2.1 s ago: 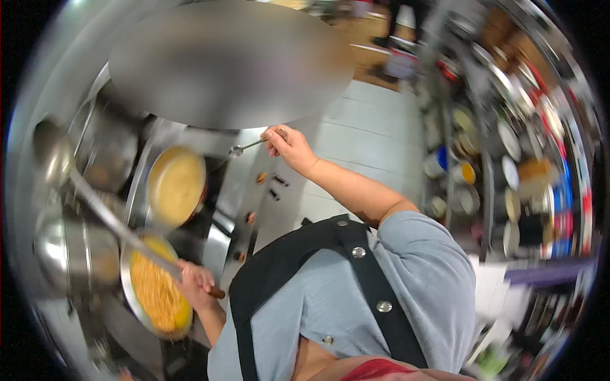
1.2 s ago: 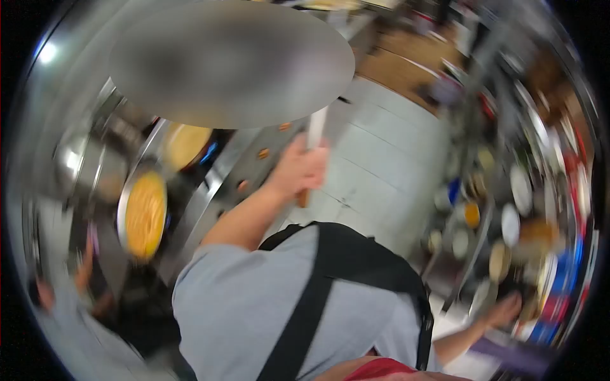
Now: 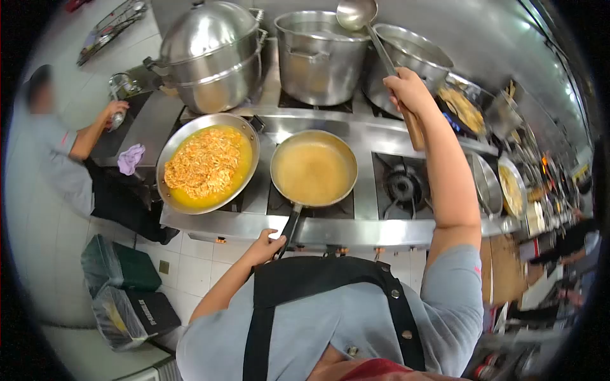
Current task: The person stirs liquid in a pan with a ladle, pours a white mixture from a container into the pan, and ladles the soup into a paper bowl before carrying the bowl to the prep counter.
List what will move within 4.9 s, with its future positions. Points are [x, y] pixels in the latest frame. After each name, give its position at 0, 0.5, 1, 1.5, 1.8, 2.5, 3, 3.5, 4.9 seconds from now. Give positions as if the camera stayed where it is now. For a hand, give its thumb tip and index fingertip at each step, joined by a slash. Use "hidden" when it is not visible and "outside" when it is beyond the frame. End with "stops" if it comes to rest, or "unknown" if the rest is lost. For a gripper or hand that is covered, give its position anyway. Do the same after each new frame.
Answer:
long steel ladle with wooden handle: [384, 59] [346, 30] [339, 24] [340, 21] [354, 21] [351, 193] [371, 179] [365, 194] [352, 189]
left hand: [284, 239]/[274, 231] [269, 240]/[264, 235] [252, 241]/[253, 243] [250, 242]/[254, 244] [258, 240]/[264, 245] [271, 230]/[277, 235] [274, 230]/[276, 228] [275, 228]/[273, 220] [261, 222]/[262, 213]
right hand: [386, 78]/[389, 83] [351, 38]/[354, 42] [345, 18]/[347, 18] [351, 11]/[351, 13] [369, 10]/[367, 17] [364, 203]/[357, 190] [384, 232]/[386, 204] [377, 220]/[375, 199] [369, 230]/[369, 205]

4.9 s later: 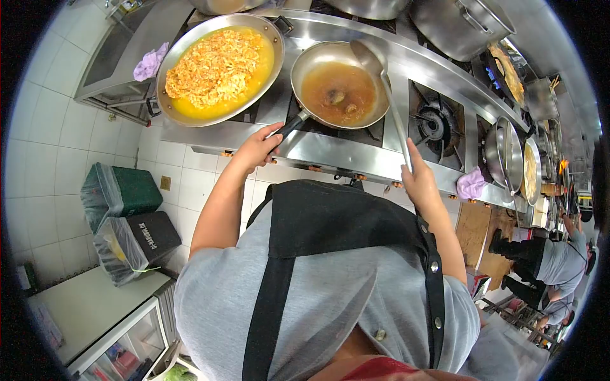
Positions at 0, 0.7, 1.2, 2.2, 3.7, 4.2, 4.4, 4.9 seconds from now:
long steel ladle with wooden handle: [396, 116] [383, 139] [398, 114] [394, 125] [377, 125] [410, 114] [403, 115] [356, 118]
left hand: [280, 138]/[282, 126] [273, 147]/[272, 140] [264, 139]/[259, 130] [298, 105]/[313, 87] [261, 189]/[259, 181] [236, 204]/[233, 216] [234, 204]/[231, 209] [235, 204]/[235, 207]
right hand: [406, 168]/[411, 139] [402, 158]/[390, 144] [403, 155]/[408, 130] [403, 178]/[408, 149] [393, 147]/[385, 133] [403, 157]/[415, 130] [396, 165]/[410, 137] [370, 169]/[370, 140]

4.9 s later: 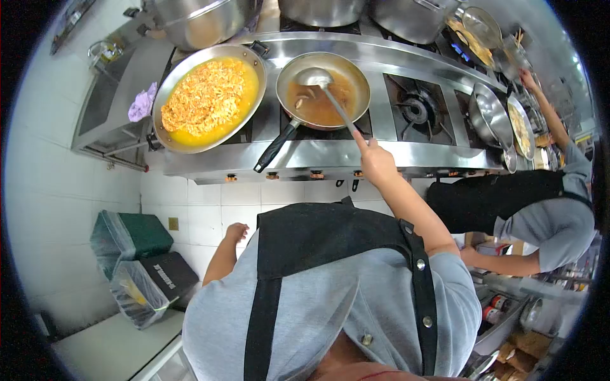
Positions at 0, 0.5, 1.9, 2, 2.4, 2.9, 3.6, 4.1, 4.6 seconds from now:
long steel ladle with wooden handle: [343, 116] [348, 126] [354, 135] [354, 135] [354, 135] [354, 135] [354, 135] [346, 122] [369, 145]
round steel container of white mixture: hidden hidden [380, 365] [380, 365] [371, 356] [376, 340] [331, 220] [306, 193] [314, 174]
left hand: [247, 224]/[247, 228] [249, 226]/[248, 225] [299, 210]/[296, 206] [298, 209]/[296, 205] [320, 241]/[315, 234] [348, 250]/[345, 246] [316, 217]/[312, 211] [288, 195]/[288, 188] [297, 173]/[291, 170]
right hand: [366, 157]/[359, 131] [363, 173]/[374, 135] [380, 338]/[373, 336] [376, 351]/[370, 346] [366, 354]/[366, 346] [363, 339]/[365, 337] [347, 236]/[344, 235] [363, 161]/[371, 145] [370, 190]/[371, 176]

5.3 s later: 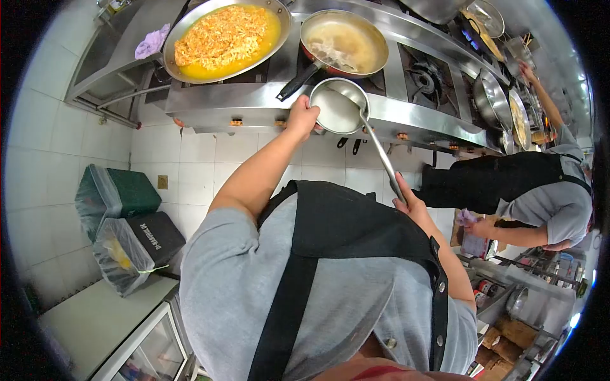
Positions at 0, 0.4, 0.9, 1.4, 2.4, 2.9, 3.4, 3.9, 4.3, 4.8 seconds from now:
long steel ladle with wooden handle: [379, 150] [381, 152] [389, 145] [379, 154] [379, 154] [381, 155] [389, 146] [381, 154] [396, 142] [380, 154]
right hand: [396, 201]/[399, 173] [395, 204]/[399, 173] [403, 211]/[409, 176] [392, 204]/[396, 173] [392, 205]/[397, 174] [396, 207]/[397, 177] [402, 207]/[409, 175] [394, 205]/[397, 173] [406, 210]/[411, 176] [393, 203]/[398, 171]

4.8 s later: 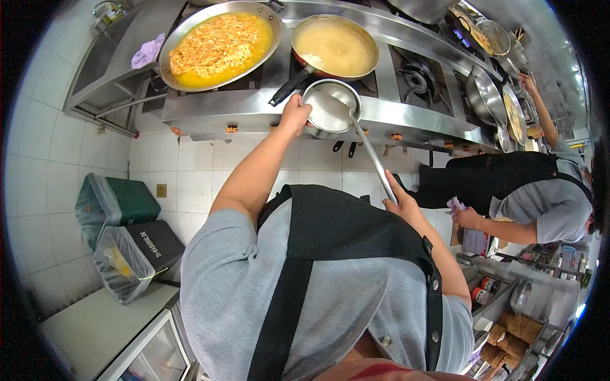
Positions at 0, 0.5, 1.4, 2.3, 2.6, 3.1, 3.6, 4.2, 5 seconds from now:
long steel ladle with wooden handle: [373, 155] [400, 145] [401, 80] [396, 62] [407, 52] [379, 72] [392, 59] [388, 70] [397, 55]
round steel container of white mixture: [331, 108] [342, 106] [316, 29] [300, 5] [301, 5] [305, 2] [304, 3] [311, 1] outside
left hand: [310, 105]/[304, 104] [318, 104]/[314, 102] [289, 26]/[284, 21] outside [276, 0]/outside outside outside outside outside
right hand: [387, 202]/[390, 170] [415, 208]/[416, 175] [409, 114]/[412, 90] [411, 85]/[401, 73] [415, 82]/[413, 62] [396, 98]/[391, 83] [408, 82]/[399, 70] [397, 97]/[396, 78] [405, 83]/[404, 65]

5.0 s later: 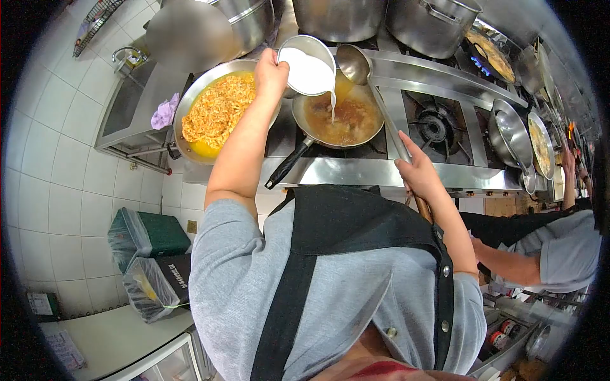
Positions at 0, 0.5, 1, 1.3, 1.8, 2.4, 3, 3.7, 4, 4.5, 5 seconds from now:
long steel ladle with wooden handle: [391, 127] [379, 155] [393, 132] [394, 135] [373, 150] [387, 128] [375, 153] [394, 147] [382, 162] [387, 134] [370, 143]
round steel container of white mixture: [306, 66] [311, 64] [292, 73] [282, 87] [259, 110] [255, 117] [257, 115] [272, 108] [271, 110] [264, 114] [266, 113]
left hand: [282, 63]/[276, 62] [286, 61]/[280, 60] [264, 74]/[258, 71] [254, 91]/[247, 88] [233, 123]/[226, 120] [227, 131]/[219, 130] [230, 129]/[222, 129] [242, 118]/[236, 117] [241, 122]/[234, 119] [236, 125]/[228, 123] [237, 124]/[230, 122]
right hand: [397, 164]/[400, 136] [395, 180]/[392, 161] [400, 164]/[400, 140] [404, 165]/[405, 137] [398, 171]/[388, 158] [397, 163]/[398, 136] [394, 169]/[382, 156] [404, 175]/[404, 150] [401, 175]/[390, 162] [394, 166]/[394, 140] [382, 169]/[381, 147]

